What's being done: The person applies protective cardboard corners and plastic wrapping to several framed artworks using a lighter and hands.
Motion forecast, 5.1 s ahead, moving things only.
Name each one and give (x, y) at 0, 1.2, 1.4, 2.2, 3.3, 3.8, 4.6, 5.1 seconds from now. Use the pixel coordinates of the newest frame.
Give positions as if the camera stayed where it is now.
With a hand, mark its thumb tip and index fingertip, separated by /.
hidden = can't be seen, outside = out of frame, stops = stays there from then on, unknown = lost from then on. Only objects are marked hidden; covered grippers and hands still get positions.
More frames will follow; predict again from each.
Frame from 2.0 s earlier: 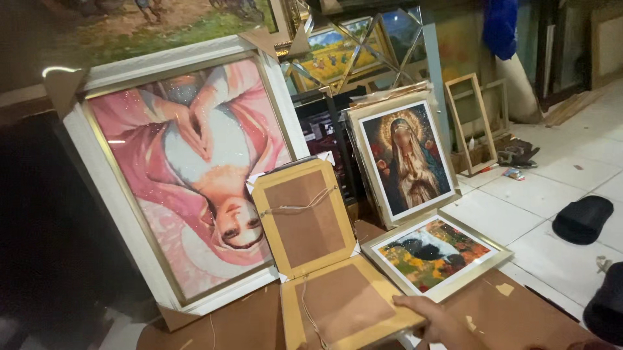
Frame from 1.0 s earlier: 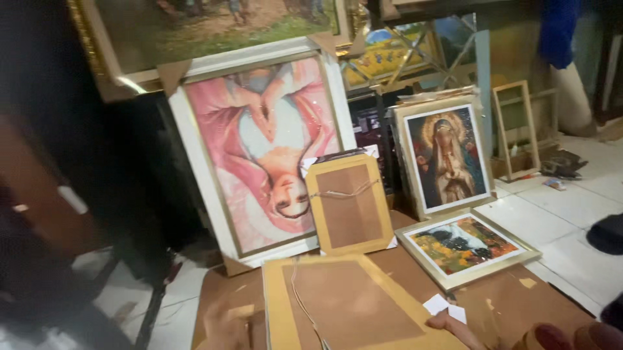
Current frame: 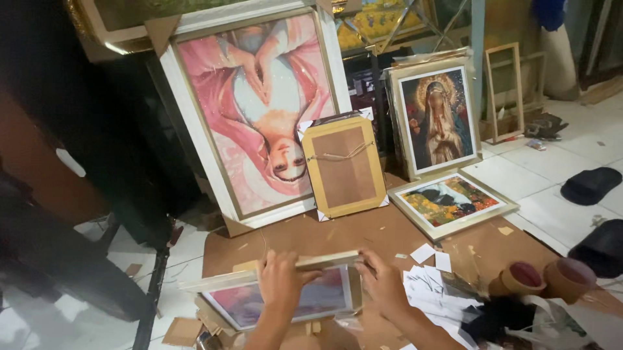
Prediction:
gold-framed pink and purple picture in plastic wrap: (280, 291) (287, 287) (286, 285) (292, 286) (298, 287) (299, 285) (295, 290) (291, 304)
small teal and metal stapler: hidden (401, 314) (401, 314) (401, 314) (401, 314) (401, 314) (401, 314) (390, 295)
white paper corner card: hidden hidden hidden (426, 256) (356, 249) (360, 246) (357, 254) (366, 276)
left hand: (321, 273)/(297, 266) (357, 262)/(336, 240) (354, 260)/(343, 251) (353, 248)/(347, 258) (357, 255)/(341, 257) (358, 250)/(347, 249) (361, 261)/(358, 254) (363, 286)/(362, 274)
right hand: (358, 265)/(356, 254) (394, 231)/(383, 228) (430, 278)/(426, 275) (432, 253)/(430, 247) (364, 258)/(368, 254) (372, 264)/(384, 260) (364, 267)/(370, 252) (397, 307)/(400, 298)

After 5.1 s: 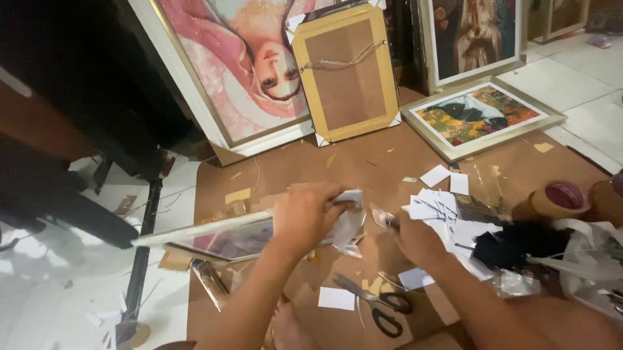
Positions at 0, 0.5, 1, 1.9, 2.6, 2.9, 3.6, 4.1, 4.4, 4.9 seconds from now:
gold-framed pink and purple picture in plastic wrap: (255, 231) (251, 271) (251, 273) (247, 225) (261, 208) (253, 207) (233, 253) stops
small teal and metal stapler: (386, 221) (355, 254) (351, 257) (368, 188) (361, 186) (347, 184) (319, 257) stops
white paper corner card: (350, 198) (353, 273) (353, 278) (341, 206) (336, 180) (337, 180) (325, 270) (327, 270) (326, 269) (324, 265)
left hand: (346, 209)/(347, 196) (334, 269)/(350, 259) (339, 280)/(349, 262) (331, 211)/(320, 205) (328, 181)/(324, 180) (327, 183)/(327, 165) (319, 270)/(315, 259) (325, 270)/(313, 263) (324, 271)/(315, 261) (320, 267)/(306, 261)
right hand: (395, 233)/(400, 224) (372, 264)/(345, 242) (364, 284)/(345, 248) (353, 196)/(347, 193) (345, 190)/(346, 176) (336, 191)/(339, 174) (326, 271)/(308, 252) (336, 275)/(312, 254) (328, 271)/(313, 253) (328, 262)/(317, 249)

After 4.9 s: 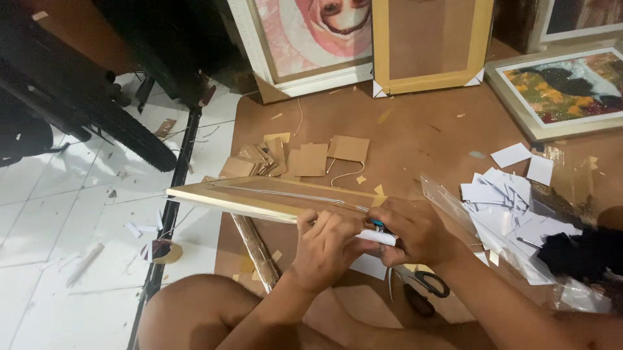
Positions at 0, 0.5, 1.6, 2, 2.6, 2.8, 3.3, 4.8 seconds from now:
gold-framed pink and purple picture in plastic wrap: (280, 202) (275, 184) (352, 133) (357, 130) (354, 140) (355, 133) (347, 139) (360, 131)
small teal and metal stapler: (380, 227) (399, 207) (467, 194) (489, 156) (495, 135) (453, 161) (520, 126) (412, 172)
white paper corner card: (378, 237) (363, 206) hidden hidden hidden hidden hidden hidden
white paper corner card: hidden hidden hidden hidden (446, 152) (436, 165) (455, 114) (458, 60)
left hand: (374, 239)/(359, 229) (367, 209)/(358, 203) (378, 88)/(364, 63) (410, 84)/(407, 54) (421, 121)/(433, 121) (426, 104)/(421, 107) (433, 99)/(435, 61) (449, 64)/(427, 73)
right hand: (381, 234)/(372, 218) (368, 218)/(373, 206) (474, 194)/(456, 198) (495, 162)/(493, 175) (464, 114)/(467, 114) (437, 140)/(435, 137) (497, 109)/(490, 99) (392, 162)/(391, 146)

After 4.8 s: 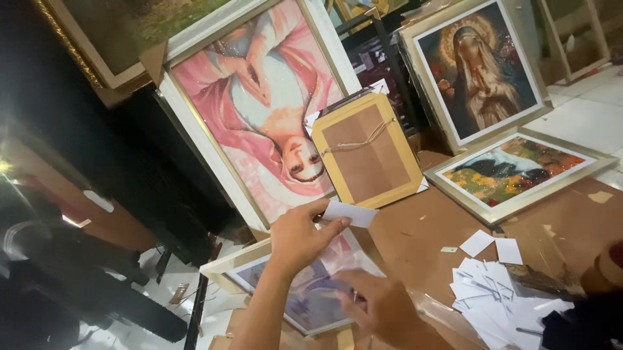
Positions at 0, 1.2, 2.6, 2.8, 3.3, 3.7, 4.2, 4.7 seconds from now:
gold-framed pink and purple picture in plastic wrap: (300, 280) (304, 292) outside outside (287, 317) (289, 293) (293, 314) outside
small teal and metal stapler: (358, 297) (388, 239) outside outside (397, 255) (368, 217) (378, 281) outside
white paper corner card: (350, 214) (351, 231) outside outside (357, 278) (347, 246) (359, 272) outside
left hand: (344, 219)/(335, 225) (354, 238)/(342, 209) outside outside (344, 283)/(337, 285) (335, 246)/(334, 245) (346, 275)/(337, 251) outside
right hand: (340, 293)/(336, 280) (364, 241)/(363, 235) outside outside (372, 262)/(369, 257) (355, 242)/(365, 239) (350, 289)/(352, 265) outside

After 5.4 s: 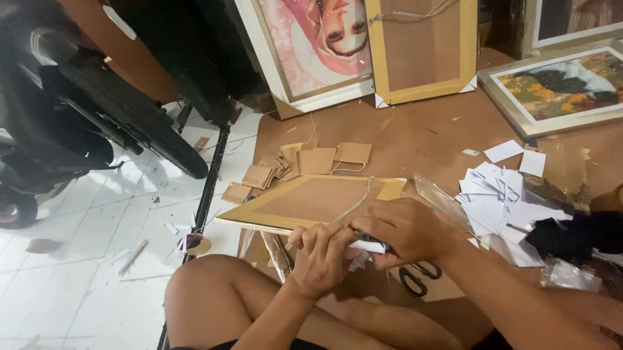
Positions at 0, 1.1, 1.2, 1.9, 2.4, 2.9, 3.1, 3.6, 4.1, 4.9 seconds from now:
gold-framed pink and purple picture in plastic wrap: (313, 204) (361, 125) (365, 112) (338, 105) (339, 167) (346, 153) (350, 151) (343, 152) (348, 147) (349, 156)
small teal and metal stapler: (368, 236) (438, 142) (448, 127) (503, 147) (474, 200) (488, 138) (454, 134) (424, 167) (483, 129) (461, 148)
white paper corner card: (368, 247) (411, 137) (422, 118) hidden hidden hidden hidden hidden hidden hidden
left hand: (356, 252)/(351, 234) (377, 143)/(388, 134) (385, 119)/(391, 111) (342, 86)/(322, 59) (358, 159)/(348, 133) (430, 109)/(417, 116) (435, 82)/(419, 114) (431, 119)/(413, 114) (423, 52)/(423, 94) (433, 117)/(418, 111)
right hand: (377, 245)/(357, 226) (404, 139)/(411, 118) (417, 131)/(425, 113) (484, 153)/(499, 156) (471, 220)/(469, 198) (468, 130)/(469, 134) (426, 128)/(446, 120) (403, 171)/(405, 163) (445, 128)/(467, 106) (441, 133)/(449, 125)

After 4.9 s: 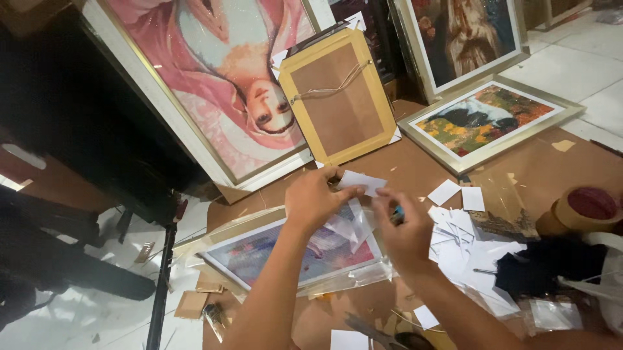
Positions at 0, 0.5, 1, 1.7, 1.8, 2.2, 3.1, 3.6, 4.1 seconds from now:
gold-framed pink and purple picture in plastic wrap: (290, 251) (292, 247) (274, 296) outside outside outside (262, 307) (269, 285) (270, 283)
small teal and metal stapler: (397, 213) (392, 202) (409, 222) (424, 336) (427, 340) (417, 349) (402, 249) (382, 205) (387, 239)
white paper corner card: (361, 183) (355, 181) (377, 237) outside outside outside (367, 267) (358, 238) (368, 234)
left hand: (360, 191)/(346, 187) (360, 186)/(346, 185) (379, 246)/(373, 237) outside outside outside (352, 273)/(339, 268) (356, 236)/(346, 231) (355, 236)/(345, 224)
right hand: (375, 202)/(379, 193) (364, 194)/(370, 180) (399, 232)/(406, 221) (434, 349)/(393, 309) outside/(405, 328) outside/(400, 340) (389, 269)/(381, 252) (372, 230)/(378, 226) (356, 245)/(359, 224)

